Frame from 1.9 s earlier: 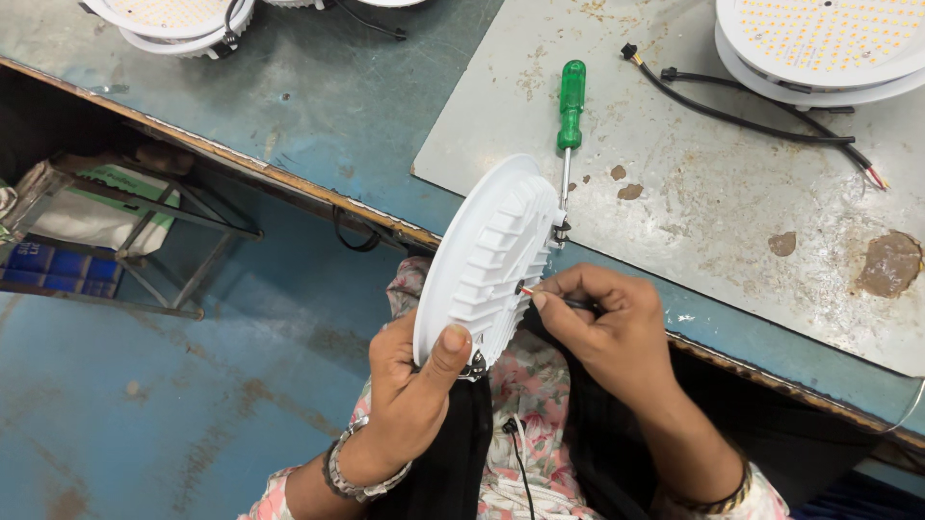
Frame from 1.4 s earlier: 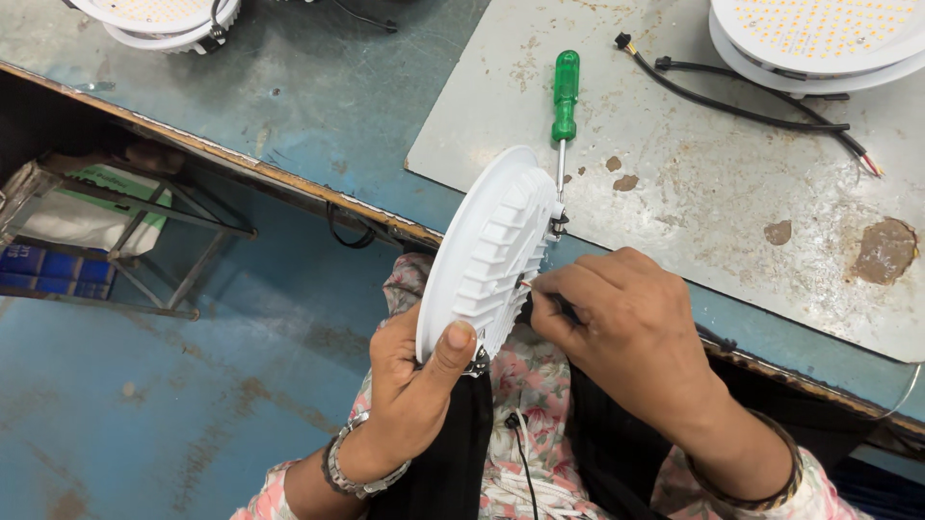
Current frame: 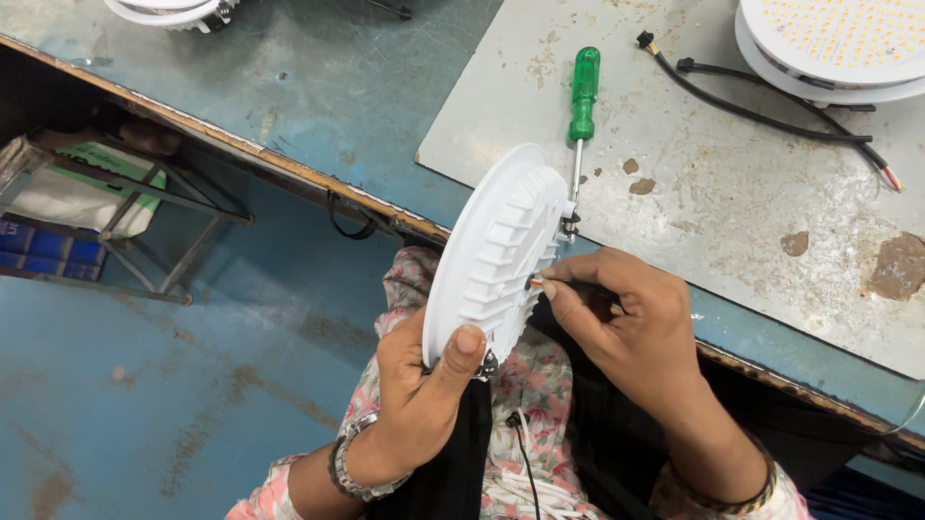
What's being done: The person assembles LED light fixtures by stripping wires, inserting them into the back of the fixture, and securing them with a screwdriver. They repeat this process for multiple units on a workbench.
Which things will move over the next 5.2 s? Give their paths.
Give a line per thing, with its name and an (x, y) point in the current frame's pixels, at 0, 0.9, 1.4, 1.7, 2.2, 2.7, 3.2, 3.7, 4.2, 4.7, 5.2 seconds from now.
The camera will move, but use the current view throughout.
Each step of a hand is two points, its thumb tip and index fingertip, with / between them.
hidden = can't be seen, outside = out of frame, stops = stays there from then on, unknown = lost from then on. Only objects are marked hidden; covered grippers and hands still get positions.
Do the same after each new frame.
round white LED light fixture: (496, 260) (506, 264) (511, 264) (515, 265) (519, 268) (518, 269) (547, 251) (503, 198) (534, 130) stops
black cable with stripped wire ends: (567, 287) (542, 288) (556, 293) (564, 296) (579, 302) (577, 308) hidden hidden hidden hidden hidden
left hand: (471, 332)/(497, 314) (484, 339)/(509, 307) (494, 344)/(518, 310) (498, 349)/(522, 323) (499, 359)/(518, 361) (498, 351)/(521, 316) (518, 398)/(521, 320) (532, 299)/(554, 241) (673, 338)/(652, 293) (629, 330)/(621, 324) (618, 320)/(613, 300)
right hand: (551, 288)/(556, 275) (551, 289)/(557, 283) (549, 298)/(558, 291) (551, 296)/(560, 293) (548, 296)/(553, 300) (558, 303)/(570, 296) (682, 411)/(683, 396) (620, 379)/(604, 365) (674, 324)/(681, 319) (645, 316)/(641, 313) (643, 314)/(635, 303)

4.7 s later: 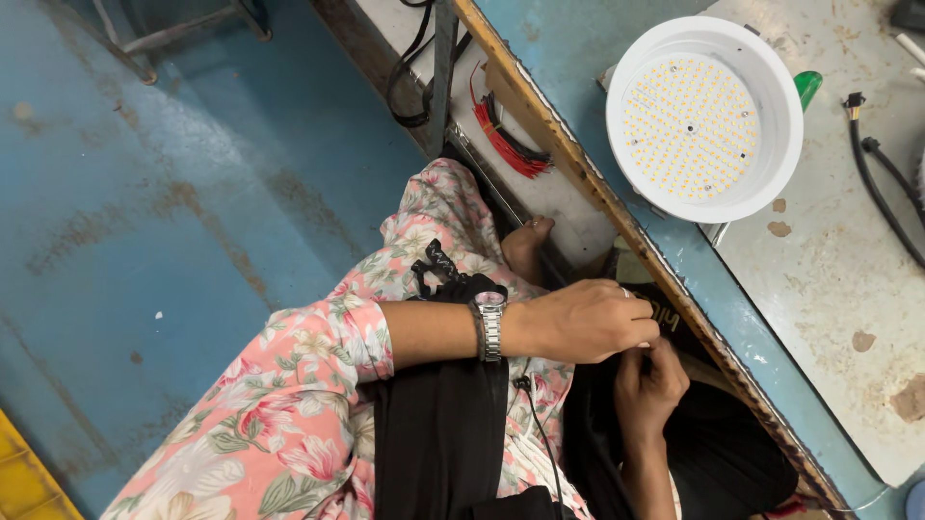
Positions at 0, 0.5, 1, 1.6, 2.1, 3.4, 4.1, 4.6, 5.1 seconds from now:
black cable with stripped wire ends: hidden hidden hidden (546, 258) (512, 244) (573, 307) (404, 211) (289, 201) (295, 176)
left hand: (638, 345)/(633, 336) (656, 333)/(665, 314) (660, 340)/(670, 322) (541, 262)/(513, 252) (474, 226)/(455, 225) (563, 309)/(530, 304) (292, 208)/(307, 208) (276, 238)/(267, 240) (274, 133)/(269, 133)
right hand: (637, 338)/(638, 334) (654, 337)/(650, 324) (657, 339)/(642, 331) (542, 260)/(543, 254) (535, 248)/(531, 238) (609, 327)/(596, 314) (533, 282)/(549, 231) outside outside

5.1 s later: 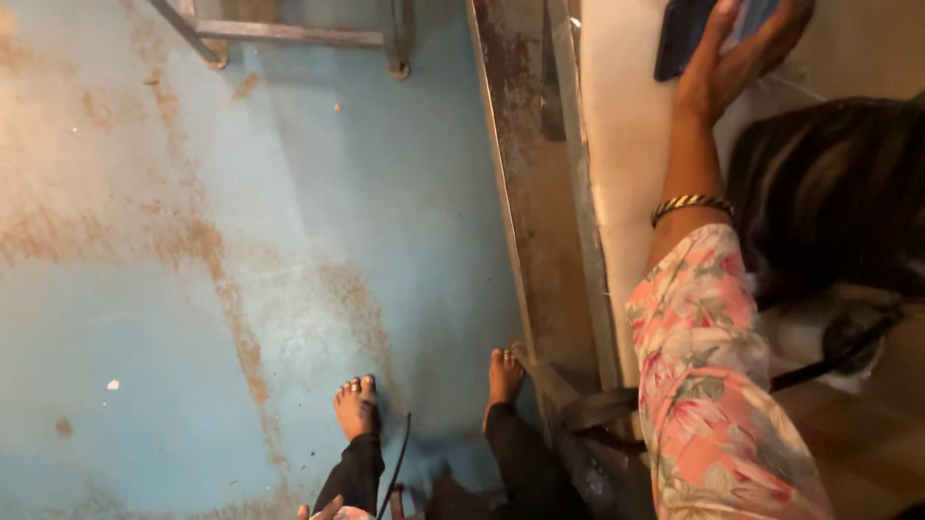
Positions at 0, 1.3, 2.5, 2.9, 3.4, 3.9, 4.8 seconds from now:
black cable with stripped wire ends: (396, 465) hidden outside outside outside outside outside
left hand: (383, 350)/(376, 342) outside unknown

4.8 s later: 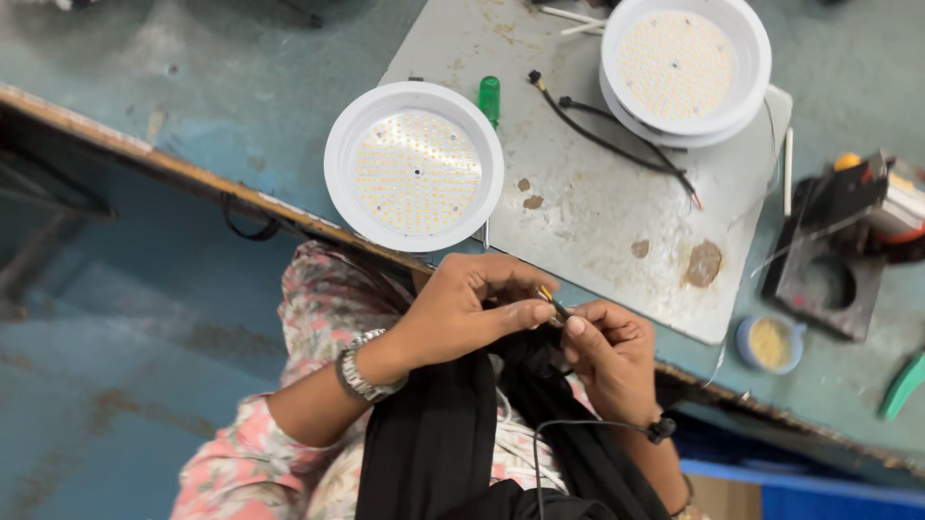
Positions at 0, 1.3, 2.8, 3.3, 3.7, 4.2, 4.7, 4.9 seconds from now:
round white LED light fixture: (413, 166) (413, 166) (418, 144) (407, 242) (429, 248) (440, 258) (428, 259) (425, 256)
black cable with stripped wire ends: (567, 316) (541, 350) (564, 340) (510, 297) (517, 289) (513, 290) (502, 289) (489, 297)
left hand: (539, 307)/(549, 288) (495, 339)/(501, 327) (431, 245)/(436, 185) (399, 342)/(401, 286) (444, 339)/(433, 320) (442, 348)/(438, 318) (429, 347)/(422, 332) (426, 343)/(420, 319)
right hand: (573, 324)/(564, 323) (518, 338)/(519, 334) (544, 315)/(544, 315) (484, 281)/(489, 290) (490, 281)/(492, 286) (484, 288)/(481, 289) (472, 284)/(473, 280) (465, 279)/(476, 280)

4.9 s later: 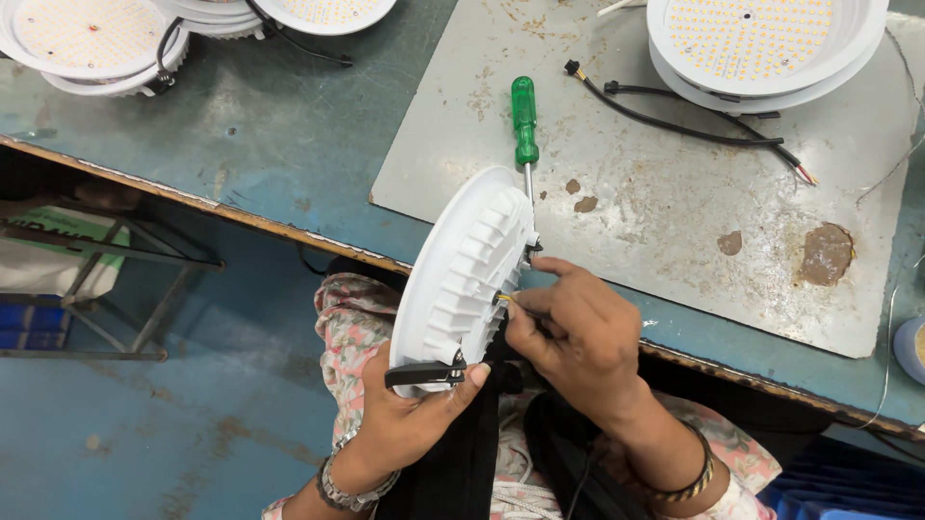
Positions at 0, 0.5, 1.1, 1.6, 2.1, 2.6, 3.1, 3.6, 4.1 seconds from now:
round white LED light fixture: (462, 280) (463, 280) (462, 279) (464, 264) (470, 269) (482, 284) (469, 276) (474, 281) (472, 283)
black cable with stripped wire ends: (542, 319) (548, 311) (542, 311) (555, 303) (554, 307) (560, 309) (571, 301) (566, 307) (564, 310)
left hand: (478, 375)/(470, 348) (480, 373)/(473, 354) (483, 370)/(474, 354) (490, 349)/(482, 337) (498, 353)/(489, 341) (509, 373)/(498, 358) (493, 361)/(484, 350) (501, 371)/(494, 361) (502, 371)/(494, 362)
right hand: (513, 302)/(524, 301) (512, 296)/(517, 296) (510, 291)/(513, 293) (517, 284)/(526, 275) (519, 289)/(529, 282) (527, 294)/(540, 294) (520, 290)/(518, 296) (525, 296)/(535, 298) (525, 300)/(532, 299)

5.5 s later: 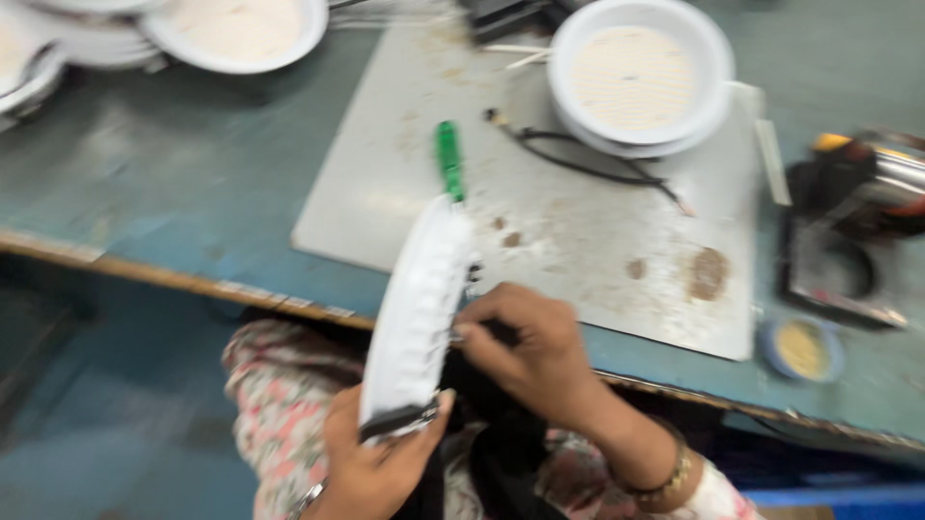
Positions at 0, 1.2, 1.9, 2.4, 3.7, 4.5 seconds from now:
round white LED light fixture: (418, 318) (343, 221) (372, 229) stops
black cable with stripped wire ends: (499, 332) (565, 429) (555, 429) (553, 430) (555, 385) (558, 384)
left hand: (437, 398)/(424, 384) (362, 298)/(411, 243) (504, 361)/(515, 338) (503, 357)/(508, 347) (508, 370)/(506, 360) (506, 374)/(512, 357)
right hand: (463, 331)/(466, 319) (561, 328)/(554, 343) (538, 346)/(529, 348) (531, 357)/(521, 358) (527, 363)/(529, 358) (526, 366)/(529, 361)

